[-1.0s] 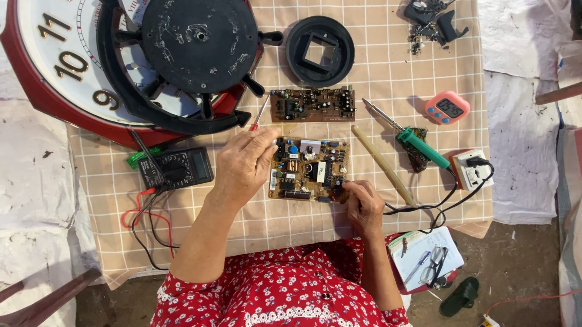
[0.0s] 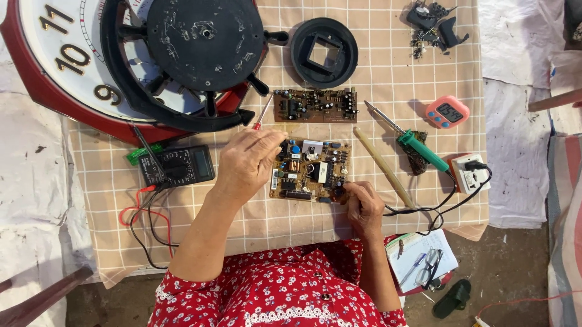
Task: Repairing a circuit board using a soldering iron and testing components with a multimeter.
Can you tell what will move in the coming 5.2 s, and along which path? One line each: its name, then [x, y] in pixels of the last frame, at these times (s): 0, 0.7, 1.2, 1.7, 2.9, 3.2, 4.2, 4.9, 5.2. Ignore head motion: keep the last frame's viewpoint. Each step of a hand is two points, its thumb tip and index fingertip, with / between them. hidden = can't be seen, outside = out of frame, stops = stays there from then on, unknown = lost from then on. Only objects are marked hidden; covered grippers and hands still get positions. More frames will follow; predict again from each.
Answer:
left hand: [282, 144]/[288, 133] [277, 131]/[288, 126] [287, 131]/[282, 132] [278, 129]/[285, 124] [282, 127]/[299, 134] [286, 131]/[288, 153] [258, 120]/[276, 142] [260, 130]/[274, 146] [281, 130]/[284, 146]

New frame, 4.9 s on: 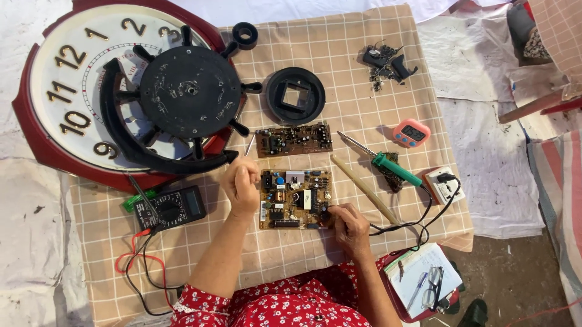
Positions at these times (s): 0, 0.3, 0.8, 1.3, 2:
left hand: [242, 165]/[258, 178] [261, 163]/[266, 177] [245, 159]/[259, 175] [241, 169]/[250, 175] [247, 199]/[238, 181]

